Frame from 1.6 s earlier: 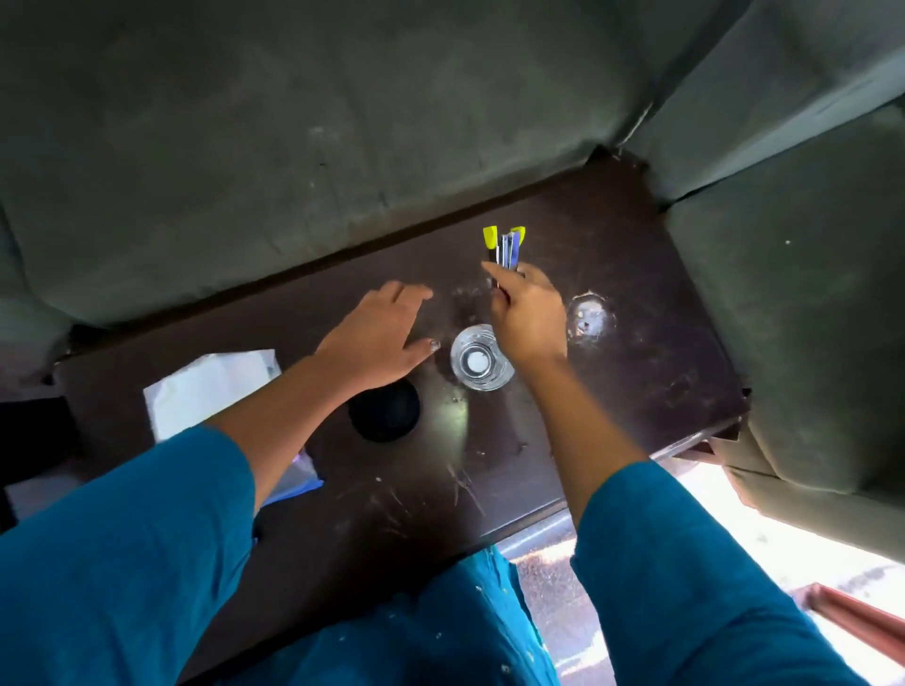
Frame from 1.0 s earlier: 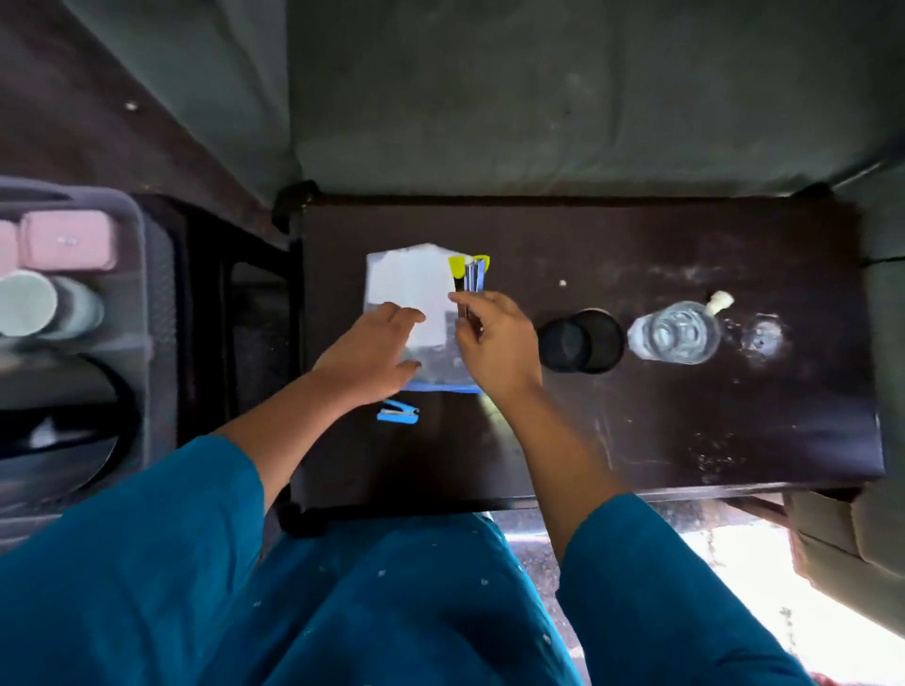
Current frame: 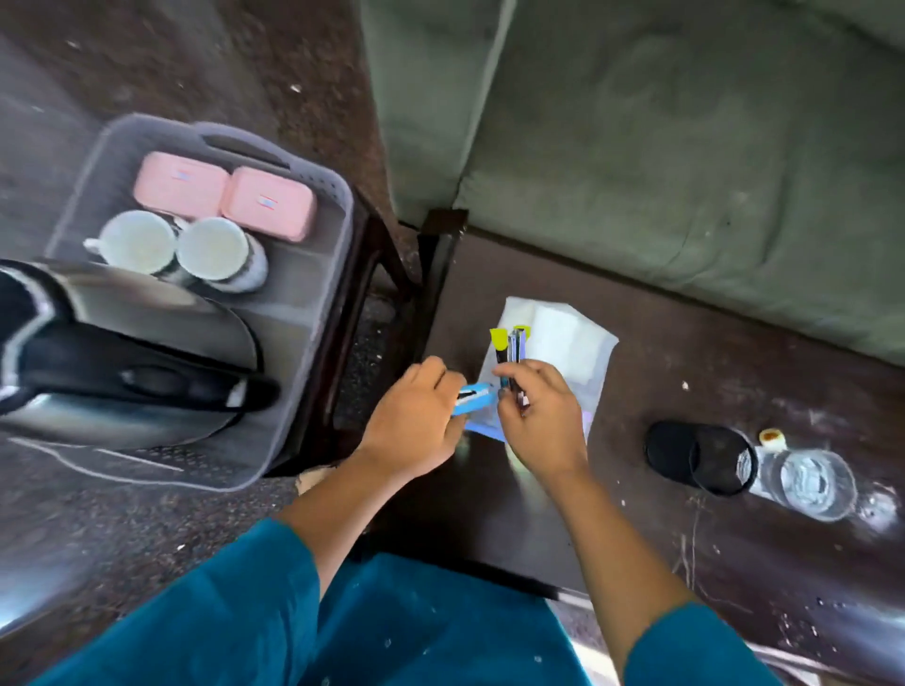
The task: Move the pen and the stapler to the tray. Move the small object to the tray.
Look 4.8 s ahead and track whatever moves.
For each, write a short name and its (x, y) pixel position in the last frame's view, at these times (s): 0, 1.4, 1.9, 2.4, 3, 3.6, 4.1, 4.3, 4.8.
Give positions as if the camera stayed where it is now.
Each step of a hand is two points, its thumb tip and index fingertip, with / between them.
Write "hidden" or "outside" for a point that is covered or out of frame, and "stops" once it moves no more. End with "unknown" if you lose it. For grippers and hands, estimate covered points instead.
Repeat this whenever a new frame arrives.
bunch of yellow-capped pens with a metal stapler: (511, 348) (353, 226) (341, 250) (344, 245) (339, 238) hidden hidden hidden hidden
small blue stapler: (475, 399) (301, 267) (282, 263) (294, 267) (305, 262) (291, 274) stops
left hand: (463, 413)/(461, 384) (297, 279)/(294, 276) (277, 265)/(300, 268) (305, 276)/(295, 255) (321, 273)/(304, 253) (697, 400)/(697, 372) (844, 443)/(852, 433) (797, 432)/(806, 430) (785, 437)/(796, 431)
right hand: (508, 394)/(494, 368) (303, 251)/(304, 247) (321, 257)/(317, 255) (318, 264)/(316, 262) (314, 253)/(298, 252) (712, 385)/(694, 355) outside (882, 512)/(867, 486) (808, 445)/(796, 429)

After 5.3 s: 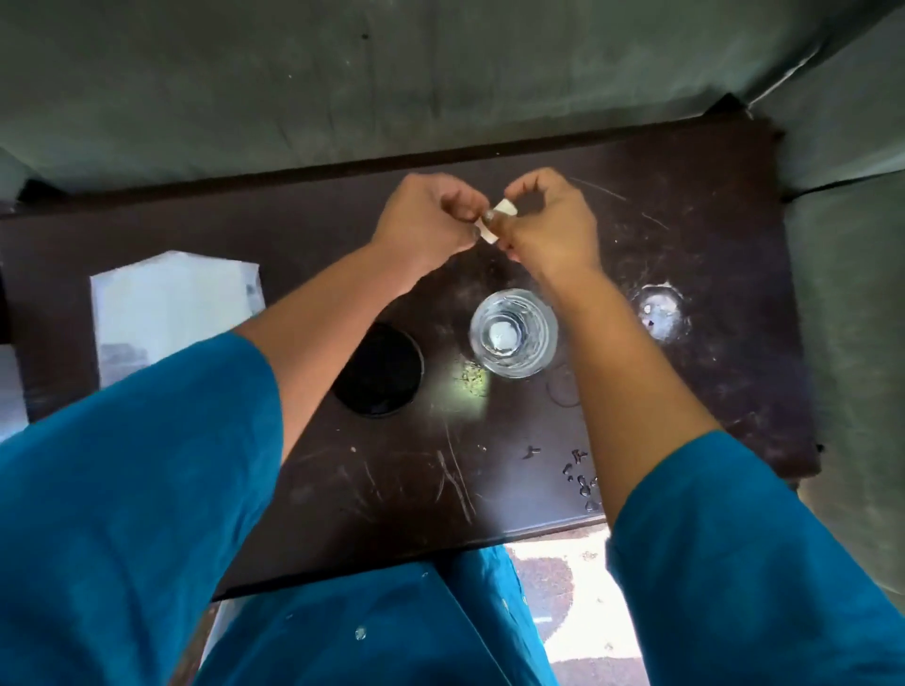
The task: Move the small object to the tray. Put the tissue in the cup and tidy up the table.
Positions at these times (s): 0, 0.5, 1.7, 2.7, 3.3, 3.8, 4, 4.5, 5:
small cream bottle: (496, 221) (236, 321) outside outside outside outside stops
small purple bottle: (248, 384) (248, 384) outside hidden outside outside stops
clear zip bag of tissues with blue seal: (175, 318) (175, 318) (175, 318) (175, 318) (175, 318) (175, 318) (175, 318) (200, 349) (218, 353)
folded white tissue: hidden hidden hidden hidden hidden hidden hidden (165, 329) (185, 336)
left hand: (473, 241)/(485, 214) (193, 366)/(206, 339) outside outside outside outside outside (165, 403)/(132, 376) (166, 402)/(142, 384)
right hand: (480, 216)/(499, 199) (185, 332)/(215, 329) outside outside outside outside outside (215, 377)/(255, 350) (255, 368)/(293, 316)

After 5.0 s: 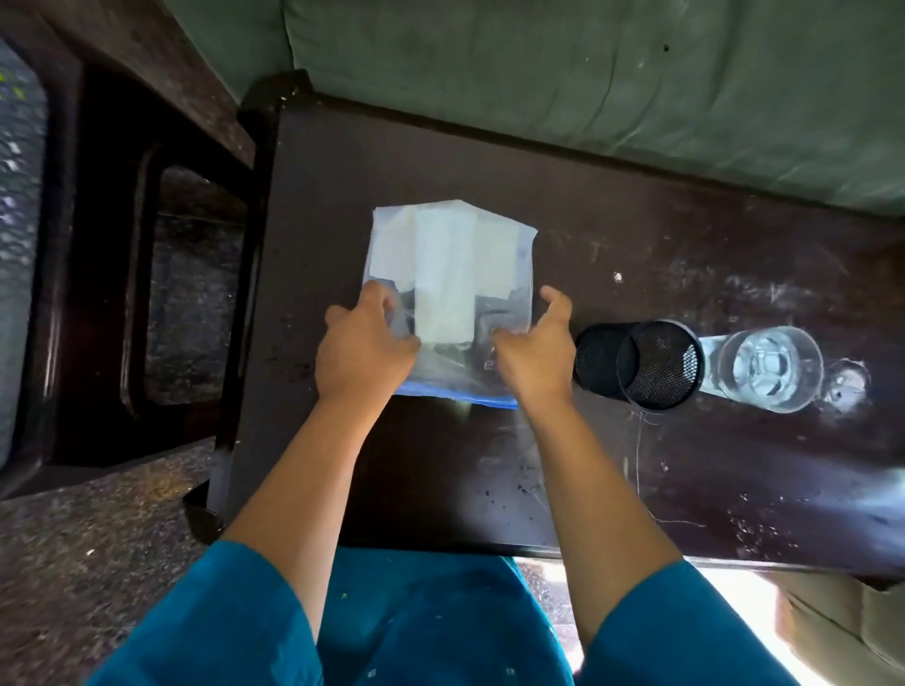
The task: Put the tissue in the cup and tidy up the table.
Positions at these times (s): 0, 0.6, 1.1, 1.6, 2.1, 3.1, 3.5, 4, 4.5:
clear zip bag of tissues with blue seal: (450, 301) (770, 460) hidden hidden hidden (590, 657) outside (632, 349) (627, 432)
folded white tissue: (445, 276) hidden hidden hidden hidden hidden hidden hidden (866, 432)
left hand: (406, 335)/(392, 310) (641, 509)/(653, 414) unknown
right hand: (502, 328)/(544, 289) (756, 360)/(777, 366) unknown

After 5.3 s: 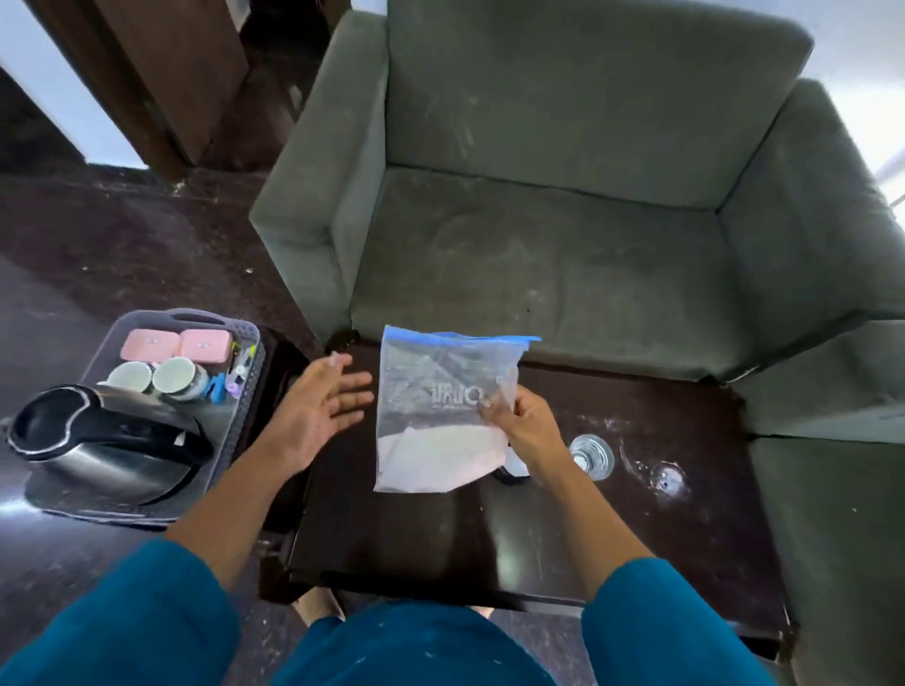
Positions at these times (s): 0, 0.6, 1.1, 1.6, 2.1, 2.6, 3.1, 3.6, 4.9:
clear zip bag of tissues with blue seal: (443, 410) (374, 405) (368, 413) (396, 421) (397, 401) (382, 398) (404, 387) (369, 381) (110, 334)
left hand: (343, 353)/(356, 359) (325, 385)/(335, 373) (331, 393)/(327, 389) (403, 390)/(427, 351) (392, 359)/(392, 366) (372, 352)/(368, 365) (385, 386)/(367, 356) (361, 423)/(367, 363) (156, 353)/(156, 357)
right hand: (478, 405)/(479, 404) (445, 388)/(457, 357) (434, 404)/(425, 390) (404, 375)/(397, 365) (445, 394)/(436, 385) (447, 395)/(440, 394) (423, 388)/(433, 368) (380, 411)/(424, 342) (207, 328)/(191, 328)

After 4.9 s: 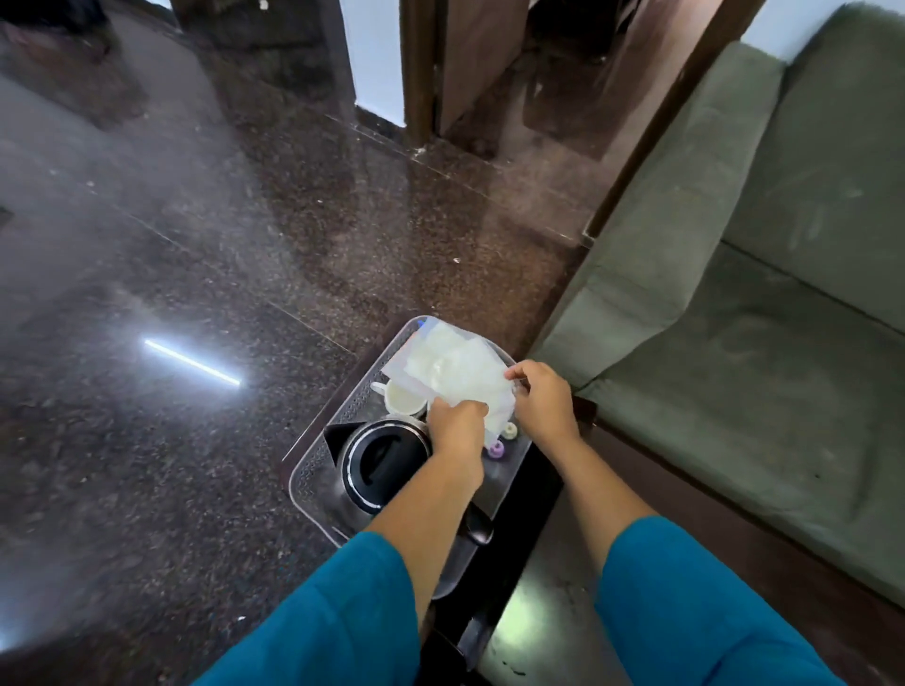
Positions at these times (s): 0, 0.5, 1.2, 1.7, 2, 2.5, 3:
clear zip bag of tissues with blue seal: (452, 371) (438, 361) (471, 372) hidden hidden hidden hidden
left hand: (483, 408)/(466, 401) (468, 395)/(447, 386) (600, 456)/(574, 426) outside/(836, 666) outside/(830, 662) outside/(824, 669) outside/(834, 672)
right hand: (525, 388)/(506, 379) (502, 378)/(488, 362) (583, 478)/(593, 443) outside outside outside outside

